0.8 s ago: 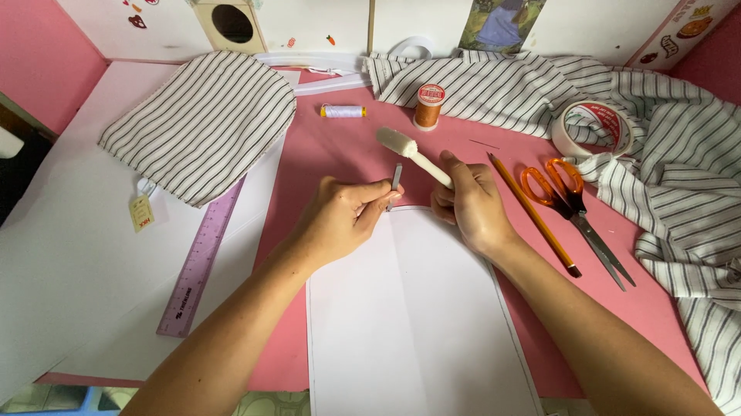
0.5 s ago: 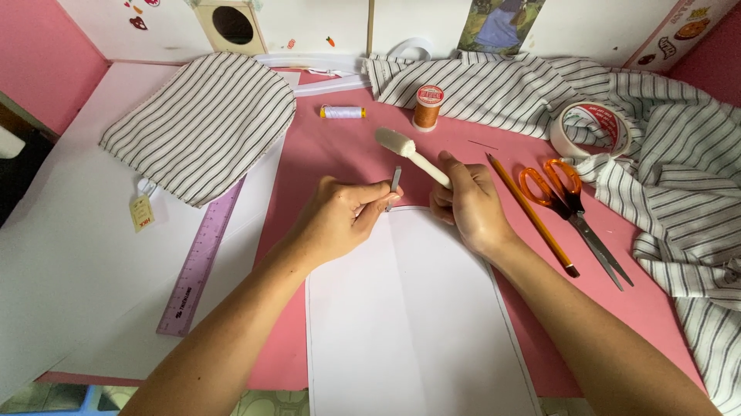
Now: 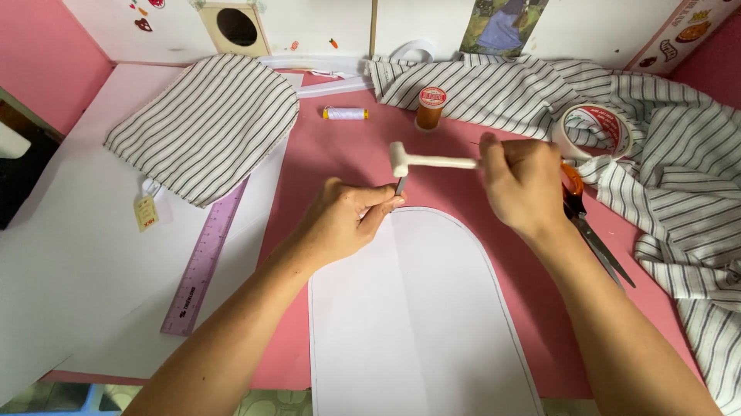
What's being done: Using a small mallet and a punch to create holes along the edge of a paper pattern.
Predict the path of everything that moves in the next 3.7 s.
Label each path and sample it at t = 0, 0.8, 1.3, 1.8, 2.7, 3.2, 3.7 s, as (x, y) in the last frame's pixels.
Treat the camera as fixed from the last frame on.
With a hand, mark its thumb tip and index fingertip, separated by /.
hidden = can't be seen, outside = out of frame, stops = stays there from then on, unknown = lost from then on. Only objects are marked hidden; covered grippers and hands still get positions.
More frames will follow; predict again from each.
small white mallet: (427, 161) (419, 161) (418, 158) (418, 159) (434, 155) (477, 136) (439, 154)
thin metal punch: (397, 192) (380, 173) (391, 187) (391, 187) (393, 190) (394, 190) (389, 183)
left hand: (394, 199)/(401, 207) (383, 183)/(391, 174) (385, 188)/(392, 204) (387, 192)/(396, 205) (387, 197)/(392, 207) (385, 200)/(392, 203) (386, 190)/(399, 193)
right hand: (484, 132)/(507, 192) (442, 160)/(453, 206) (442, 159)/(454, 205) (441, 159)/(454, 205) (487, 131)/(486, 189) (510, 118)/(506, 176) (484, 141)/(493, 175)

